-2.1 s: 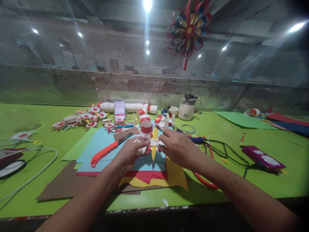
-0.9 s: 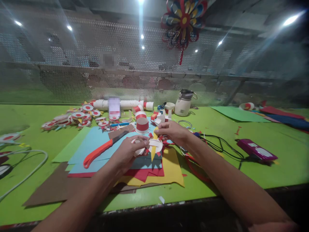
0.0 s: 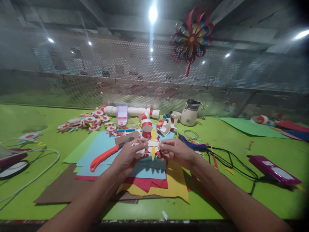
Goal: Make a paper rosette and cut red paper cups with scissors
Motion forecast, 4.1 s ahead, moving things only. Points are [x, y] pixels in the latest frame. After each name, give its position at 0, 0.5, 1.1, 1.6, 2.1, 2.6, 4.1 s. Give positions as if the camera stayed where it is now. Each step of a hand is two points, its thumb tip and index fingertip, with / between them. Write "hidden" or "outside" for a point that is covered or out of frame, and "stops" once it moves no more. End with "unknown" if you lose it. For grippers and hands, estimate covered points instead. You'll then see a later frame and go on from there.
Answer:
paper turtle body with yellow head and tail and red legs: [154, 145] [155, 143] [153, 158] [155, 162] stops
white paper cup bottom with red hexagon: [139, 150] [134, 145] [134, 142] [146, 145] [150, 146] [154, 143] [156, 145]
left hand: [149, 142]/[148, 141] [136, 136]/[139, 134] [134, 135]/[138, 132] [154, 141]/[151, 140] [148, 137]/[153, 140] [151, 142]/[153, 144] unknown
right hand: [158, 145]/[158, 149] [161, 145]/[161, 149] [155, 158]/[159, 162] [154, 151]/[152, 146] [157, 146]/[155, 143] [159, 143]/[159, 141] [161, 142]/[162, 145]

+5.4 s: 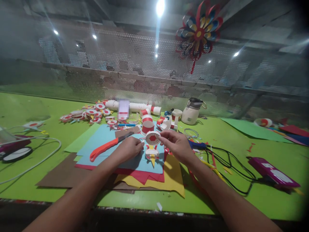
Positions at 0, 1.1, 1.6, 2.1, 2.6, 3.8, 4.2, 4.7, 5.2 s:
white paper cup bottom with red hexagon: [153, 138] [154, 146] [154, 135] [152, 141] [153, 152] [154, 147] [159, 141] [155, 149] [152, 152]
left hand: [145, 143]/[142, 153] [145, 146]/[140, 157] [147, 134]/[148, 139] [150, 137]/[154, 137] [150, 139]/[153, 141] [143, 142]/[141, 150] [143, 145]/[138, 154] [145, 147]/[142, 159] [148, 148]/[145, 160]
right hand: [159, 138]/[158, 137] [158, 143]/[162, 146] [159, 137]/[160, 139] [157, 140]/[157, 140] [156, 149]/[159, 153] [159, 147]/[160, 147] [162, 143]/[165, 143] [158, 150]/[164, 152] [155, 151]/[160, 155]

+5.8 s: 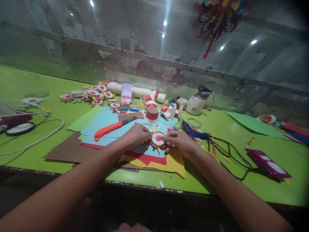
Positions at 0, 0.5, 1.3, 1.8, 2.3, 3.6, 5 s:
paper turtle body with yellow head and tail and red legs: [158, 143] [162, 135] [166, 128] [166, 128] [166, 128] [167, 132] [171, 130]
white paper cup bottom with red hexagon: [158, 139] [162, 132] [166, 130] [165, 130] [165, 130] [166, 134] [168, 133]
left hand: [154, 135]/[152, 141] [160, 131]/[163, 131] [162, 126]/[162, 125] [164, 126]/[167, 124] [165, 128]/[170, 124] [163, 128]/[169, 131] [163, 131]/[171, 129]
right hand: [161, 137]/[164, 140] [167, 132]/[167, 135] [172, 132]/[171, 133] [170, 132]/[169, 133] [170, 133]/[171, 136] [171, 134]/[172, 139] [175, 135]/[179, 132]

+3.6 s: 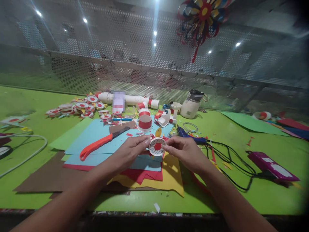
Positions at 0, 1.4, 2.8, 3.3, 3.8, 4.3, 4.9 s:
white paper cup bottom with red hexagon: [157, 147] [158, 147] [155, 139] [154, 137] stops
left hand: [153, 141]/[161, 142] [153, 145]/[162, 141] [150, 138]/[159, 136] [150, 136]/[156, 136] stops
right hand: [163, 146]/[165, 151] [165, 150]/[171, 145] [166, 143]/[165, 149] [167, 138]/[167, 146] [164, 140]/[163, 141] [164, 140]/[163, 143] [161, 145]/[163, 151]

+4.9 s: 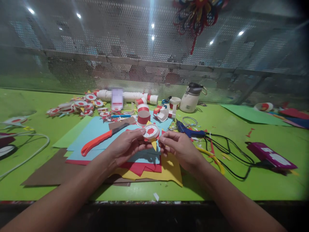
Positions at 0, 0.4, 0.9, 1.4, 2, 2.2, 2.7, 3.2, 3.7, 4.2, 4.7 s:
white paper cup bottom with red hexagon: [151, 132] [151, 133] [152, 132] [154, 135] [154, 136] [151, 137] [147, 136] [147, 137] [148, 138] [145, 134] [146, 137]
left hand: [148, 132]/[153, 131] [148, 132]/[153, 131] [150, 131]/[157, 130] [152, 133]/[159, 128] [152, 134]/[159, 131] [156, 139]/[158, 133] [153, 136]/[153, 133] [151, 135]/[149, 132] [154, 135]/[150, 133] stops
right hand: [158, 138]/[160, 144] [159, 139]/[162, 144] [160, 136]/[163, 143] [163, 132]/[160, 134] [158, 139]/[159, 140] [156, 141]/[157, 139] [152, 145]/[156, 139] [159, 145]/[161, 153] [158, 146]/[160, 154] [155, 145]/[158, 148] [152, 141]/[152, 140]

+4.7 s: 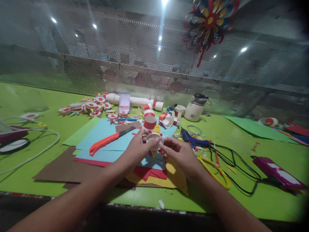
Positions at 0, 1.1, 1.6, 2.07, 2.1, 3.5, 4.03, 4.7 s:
paper turtle body with yellow head and tail and red legs: [155, 142] [164, 148] [164, 147] [165, 148] [165, 148] [160, 150] [159, 150] [163, 147]
white paper cup bottom with red hexagon: [154, 141] [164, 147] [164, 146] [165, 148] [165, 148] [160, 148] [159, 148] [163, 146]
left hand: [163, 138]/[156, 136] [164, 142]/[164, 143] [163, 142]/[162, 142] [163, 143]/[162, 143] [163, 143]/[163, 143] [159, 137]/[159, 143] [156, 139]/[155, 143] [159, 142]/[161, 141]
right hand: [161, 146]/[160, 145] [172, 138]/[172, 143] [173, 138]/[172, 143] [172, 138]/[173, 143] [172, 138]/[173, 143] [165, 143]/[162, 146] [165, 143]/[162, 146] [169, 140]/[166, 142]

